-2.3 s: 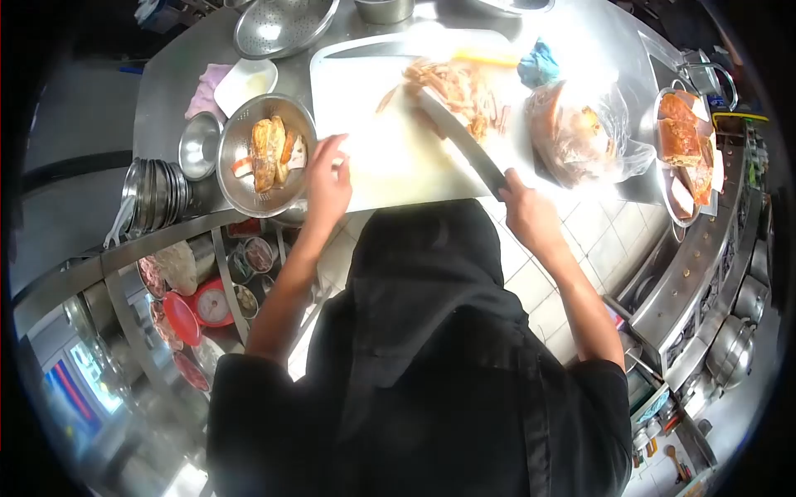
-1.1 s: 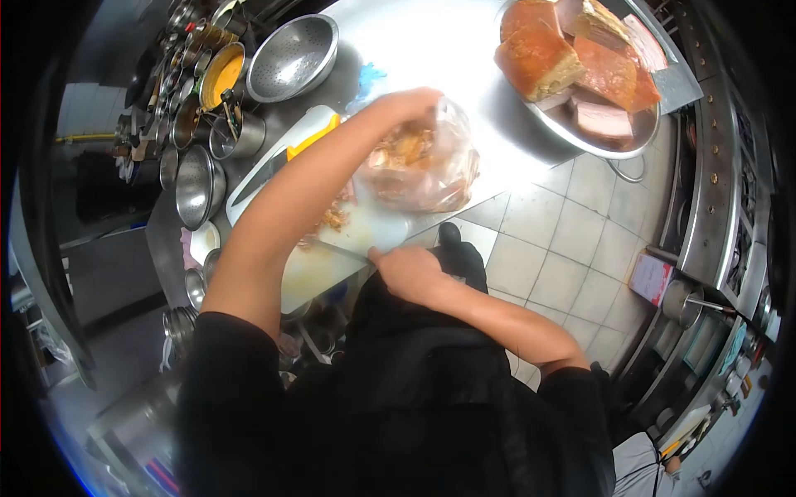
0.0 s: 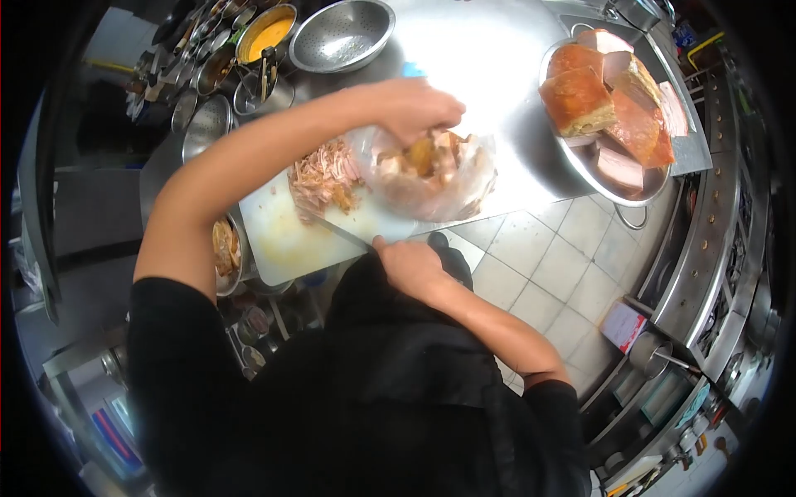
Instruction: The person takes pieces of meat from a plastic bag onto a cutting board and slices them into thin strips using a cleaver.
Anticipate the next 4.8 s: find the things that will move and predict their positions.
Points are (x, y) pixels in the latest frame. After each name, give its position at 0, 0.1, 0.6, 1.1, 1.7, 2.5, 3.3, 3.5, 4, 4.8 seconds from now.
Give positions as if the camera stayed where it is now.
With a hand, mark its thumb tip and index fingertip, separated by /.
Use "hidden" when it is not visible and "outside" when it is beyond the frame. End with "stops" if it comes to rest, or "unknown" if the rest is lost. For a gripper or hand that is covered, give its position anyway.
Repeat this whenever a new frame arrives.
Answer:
steel cleaver: (353, 239) (352, 236) (363, 237) (331, 237) (333, 245) (338, 242) (301, 226) (269, 212) (292, 223) (303, 245)
long bony slab of meat: hidden hidden (267, 214) (288, 238) (285, 233) (285, 231) (285, 232) (283, 235) stops
left hand: (420, 126)/(431, 122) (408, 138)/(428, 131) (235, 219)/(238, 211) (279, 258)/(261, 240) (279, 253)/(263, 219) (264, 257)/(274, 240) (269, 256)/(271, 245) stops
right hand: (395, 265)/(386, 247) (396, 264)/(386, 246) (390, 249)/(389, 235) (356, 263)/(361, 247) (354, 278)/(360, 261) (363, 271)/(369, 254) (328, 242)/(326, 231) (299, 241)/(298, 231) (324, 264)/(321, 251) (330, 271)/(328, 258)

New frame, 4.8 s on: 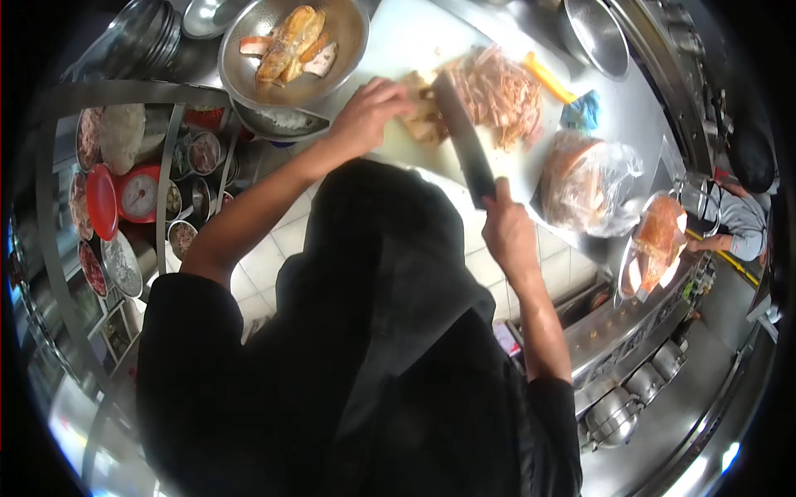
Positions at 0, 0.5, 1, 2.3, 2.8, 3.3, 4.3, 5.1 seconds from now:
steel cleaver: (468, 149) (477, 149) (478, 111) (447, 133) (498, 133) (476, 147) (479, 120) (433, 124)
long bony slab of meat: (420, 112) (415, 119) (414, 119) (409, 130) (344, 83) (288, 66) stops
left hand: (388, 112)/(404, 107) (383, 115)/(402, 111) (381, 117)/(400, 113) (380, 125)/(398, 117) (321, 100)/(330, 79) (389, 125)/(424, 103) (405, 101)/(430, 91) (371, 112)/(384, 99)
right hand: (486, 202)/(498, 190) (497, 203)/(508, 190) (497, 179)/(511, 171) (474, 179)/(485, 166) (510, 186)/(521, 176) (490, 200)/(501, 191) (485, 179)/(497, 171) (445, 173)/(457, 163)

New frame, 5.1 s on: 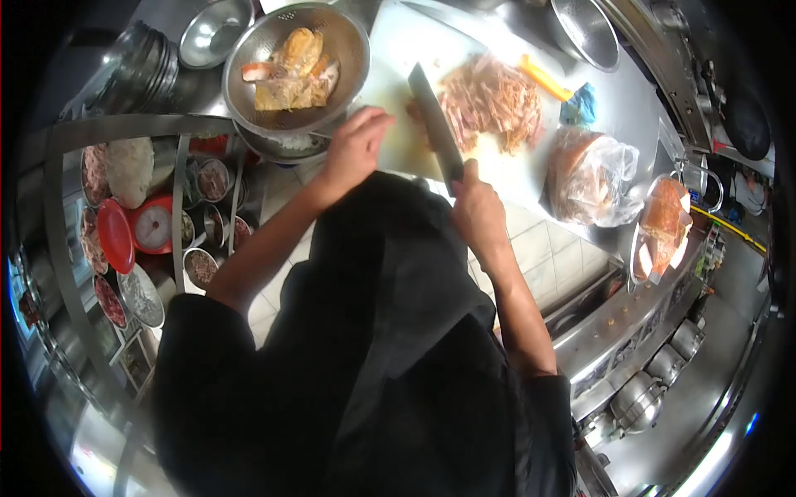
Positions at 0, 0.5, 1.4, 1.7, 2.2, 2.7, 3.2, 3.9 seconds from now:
steel cleaver: (440, 137) (433, 156) (492, 129) (512, 120) (498, 163) (479, 161) (462, 148) (453, 151)
small pale chunk of meat: hidden hidden hidden hidden (565, 103) (413, 124) stops
left hand: (380, 130)/(392, 117) (371, 134)/(387, 123) (598, 180)/(600, 174) (602, 191)/(605, 186) (560, 119)/(574, 98) (386, 134)/(403, 121) (399, 139)/(407, 134) (389, 136)/(404, 134)
right hand: (457, 183)/(467, 172) (465, 205)/(473, 193) (510, 201)/(509, 186) (513, 202)/(508, 192) (518, 194)/(520, 177) (499, 212)/(509, 197) (483, 211)/(495, 197) (473, 211)/(483, 200)

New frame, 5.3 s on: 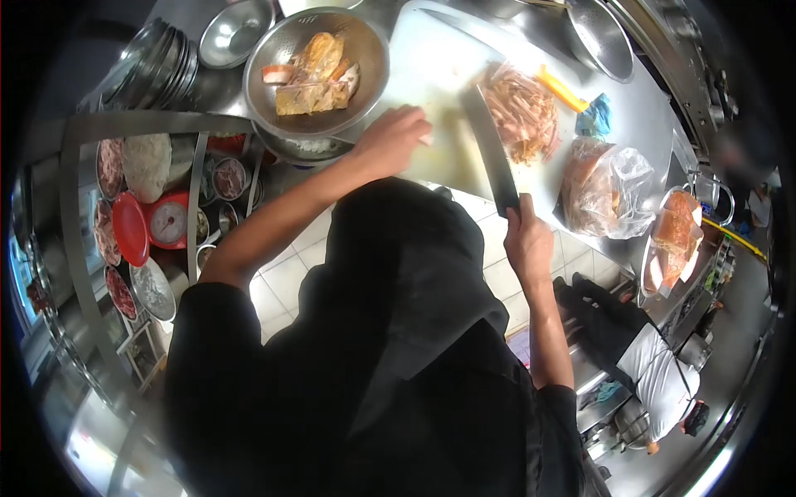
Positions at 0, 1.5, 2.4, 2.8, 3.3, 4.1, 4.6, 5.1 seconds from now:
steel cleaver: (495, 158) (559, 214) (553, 213) (551, 209) (539, 191) (468, 127) (446, 84) (441, 70)
small pale chunk of meat: (424, 137) hidden hidden hidden hidden (352, 54) stops
pink block of pork with skin: hidden hidden hidden (618, 181) (540, 128) (449, 136) stops
left hand: (416, 137)/(429, 135) (630, 198)/(632, 200) (602, 166)/(613, 166) (612, 180)/(620, 172) (541, 113)/(545, 95) (430, 128)/(452, 116) (439, 136)/(451, 121) (438, 133)/(453, 118)
right hand: (512, 212)/(517, 202) (561, 242)/(563, 234) (552, 242)/(555, 226) (555, 237)/(557, 227) (556, 228)/(558, 216) (503, 175)/(502, 154) (478, 133)/(480, 114) (473, 116)/(473, 94)

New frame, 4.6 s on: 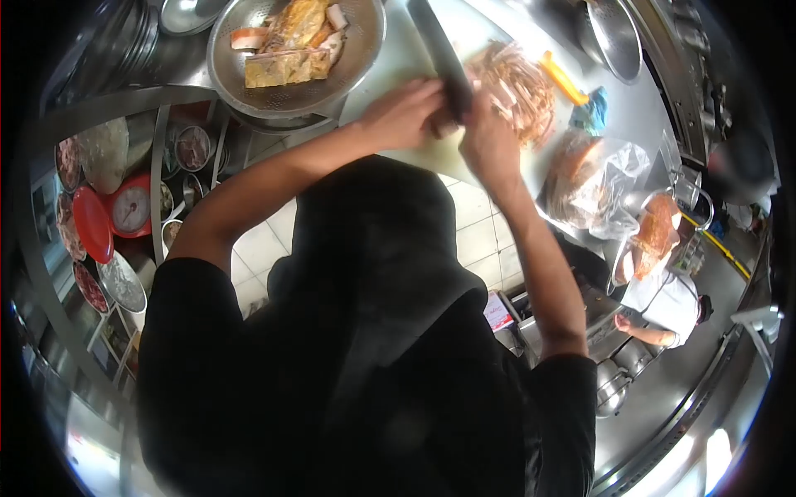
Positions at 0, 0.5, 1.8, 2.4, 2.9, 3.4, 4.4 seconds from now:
steel cleaver: (445, 62) (442, 47) (454, 97) (436, 70) (431, 47) (442, 69) (496, 110)
left hand: (429, 117)/(445, 104) (429, 114)/(447, 100) (425, 108)/(441, 98) (415, 104)/(436, 94) (417, 108)/(435, 96) (415, 102)/(433, 95) (514, 168)/(534, 159)
right hand: (474, 120)/(479, 100) (472, 103)/(474, 78) (474, 156)/(488, 118) (460, 128)/(466, 105) (453, 111)/(467, 91) (461, 121)/(471, 106) (532, 181)/(533, 168)

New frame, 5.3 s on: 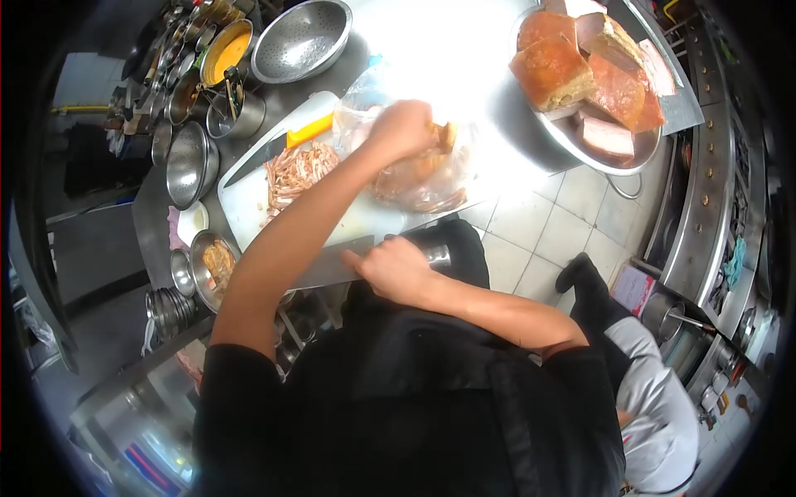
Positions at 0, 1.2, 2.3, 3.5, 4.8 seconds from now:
steel cleaver: (338, 263) (263, 250) (279, 250) (248, 248) hidden
golden-skinned piece of pork: (444, 135) (280, 264) (287, 263) (278, 260) hidden
left hand: (427, 136)/(422, 129) (276, 271)/(274, 260) (279, 269)/(277, 255) (272, 265)/(268, 259) (382, 130)/(387, 126)
right hand: (375, 274)/(354, 258) (294, 264)/(284, 251) (309, 276)/(298, 254) (270, 263)/(264, 248) (335, 255)/(323, 237)

